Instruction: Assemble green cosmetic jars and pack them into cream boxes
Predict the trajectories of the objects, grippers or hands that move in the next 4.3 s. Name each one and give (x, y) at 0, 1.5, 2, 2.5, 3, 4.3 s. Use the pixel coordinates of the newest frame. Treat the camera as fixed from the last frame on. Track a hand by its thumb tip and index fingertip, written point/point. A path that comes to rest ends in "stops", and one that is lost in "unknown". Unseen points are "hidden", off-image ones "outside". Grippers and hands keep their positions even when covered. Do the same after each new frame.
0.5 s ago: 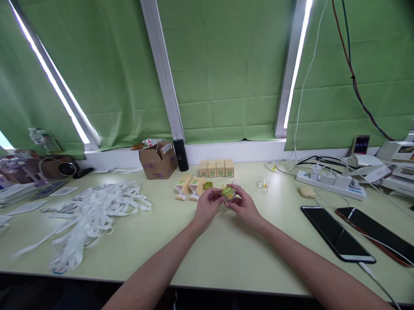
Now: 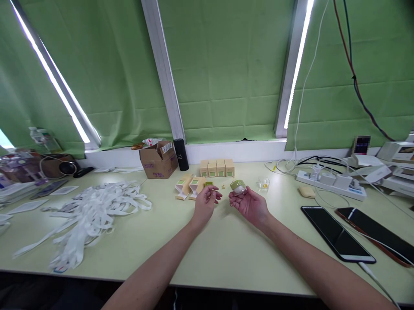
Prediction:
green and clear cosmetic jar: (238, 188) (223, 203) stops
cream box with green label: (197, 186) (197, 186) (196, 183) (203, 167) (237, 178) (226, 195)
left hand: (218, 191)/(218, 191) (213, 200)/(213, 190) (204, 197)/(204, 196) (210, 191)/(211, 176) (227, 210)/(238, 200) (221, 202)/(220, 189)
right hand: (245, 185)/(233, 190) (237, 207)/(234, 188) (237, 207)/(233, 188) (235, 196)/(235, 185) (239, 188)/(238, 183) (233, 204)/(231, 190)

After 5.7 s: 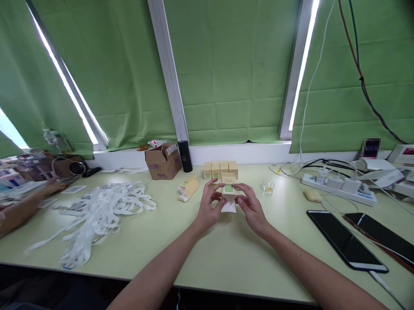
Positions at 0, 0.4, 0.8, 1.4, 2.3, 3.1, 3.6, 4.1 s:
right hand: (239, 197)/(233, 187) (234, 200)/(232, 187) (235, 198)/(233, 187) (236, 197)/(234, 188) (237, 198)/(233, 187) (232, 204)/(231, 190) (234, 199)/(232, 189) (233, 200)/(230, 187)

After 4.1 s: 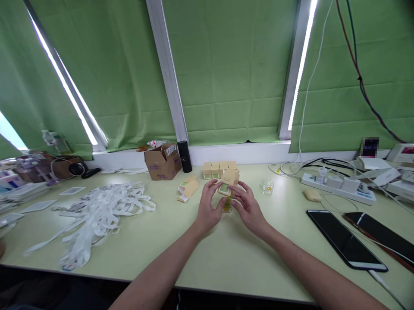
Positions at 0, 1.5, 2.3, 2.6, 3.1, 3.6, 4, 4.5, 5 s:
green and clear cosmetic jar: (226, 206) (237, 201) (239, 200) (244, 187) (234, 191) (238, 191) (235, 195) (234, 200) (232, 202)
cream box with green label: (228, 183) (222, 198) (222, 198) (224, 202) (232, 211) stops
left hand: (225, 198)/(223, 184) (220, 203)/(214, 187) (218, 193)/(220, 191) (219, 193)/(220, 188) (227, 200)/(227, 188) (222, 201)/(226, 187) (219, 204)/(225, 188) stops
right hand: (233, 200)/(230, 187) (241, 206)/(240, 192) (242, 202)/(240, 190) (244, 190)/(249, 180) (238, 196)/(242, 186) (240, 195)/(243, 186) (239, 201)/(238, 191) (238, 208)/(234, 198) (237, 200)/(235, 200)

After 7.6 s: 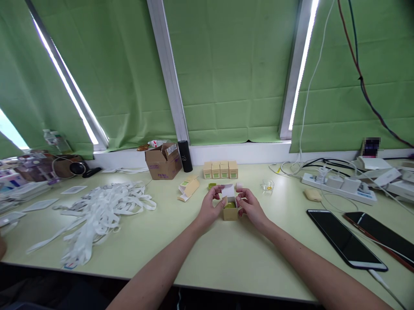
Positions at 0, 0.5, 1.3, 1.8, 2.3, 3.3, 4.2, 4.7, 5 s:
cream box with green label: (230, 210) (230, 210) (230, 210) (230, 209) (230, 210) (229, 210) (229, 204) stops
left hand: (226, 200)/(224, 188) (225, 202)/(223, 191) (225, 202)/(224, 200) (221, 199)/(223, 200) (223, 205)/(225, 207) (218, 199)/(224, 197) (219, 202)/(221, 203) (216, 202)/(219, 206) (216, 206)/(218, 207)
right hand: (236, 196)/(237, 193) (233, 199)/(235, 193) (236, 202)/(233, 194) (236, 202)/(234, 203) (236, 205)/(235, 207) (238, 211)/(235, 204) (241, 204)/(237, 193) (246, 206)/(239, 191) (239, 213)/(236, 190)

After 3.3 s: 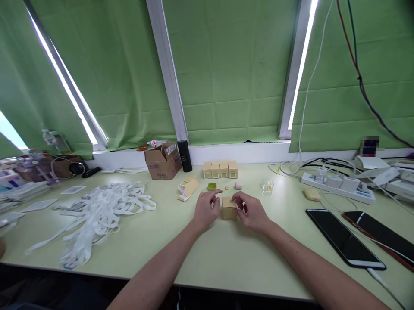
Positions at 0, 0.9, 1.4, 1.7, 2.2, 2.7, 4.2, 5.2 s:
cream box with green label: (229, 209) (229, 203) (230, 201) (229, 201) (232, 186) (245, 174) (241, 167) (241, 167)
left hand: (218, 199)/(223, 197) (219, 202)/(220, 203) (216, 201)/(218, 205) (216, 206)/(217, 207) (216, 205)/(218, 206) (216, 204)/(219, 206) (217, 204)/(220, 205) (215, 192)/(215, 184)
right hand: (238, 211)/(234, 203) (241, 203)/(236, 193) (245, 206)/(238, 191) (239, 212)/(236, 190) (238, 190)/(233, 179) (249, 175)/(250, 165) (244, 185)/(239, 181) (243, 203)/(238, 198)

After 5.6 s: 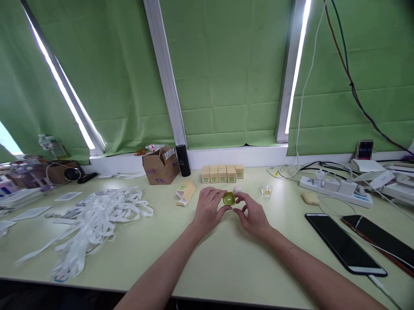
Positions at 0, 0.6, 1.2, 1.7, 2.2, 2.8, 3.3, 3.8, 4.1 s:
green square jar cap: (228, 199) (232, 202) (232, 203) (220, 197) (214, 194) (218, 197) (226, 203) (228, 205) (229, 206)
small gold jar insert: (225, 193) (225, 193) (225, 193) (225, 193) (225, 193) (230, 215) (235, 199) (232, 203) (233, 204)
left hand: (230, 205)/(228, 193) (229, 201)/(226, 195) (228, 211)/(234, 195) (222, 205)/(219, 192) (219, 202)/(211, 191) (223, 204)/(214, 193) (230, 211)/(223, 197) (231, 214)/(226, 199) (232, 215)/(227, 200)
right hand: (237, 208)/(234, 197) (234, 210)/(234, 198) (235, 210)/(234, 198) (241, 203)/(233, 196) (235, 201)/(226, 200) (233, 210)/(232, 212) (237, 198)/(234, 200) (236, 203)/(232, 202) (238, 206)/(231, 204)

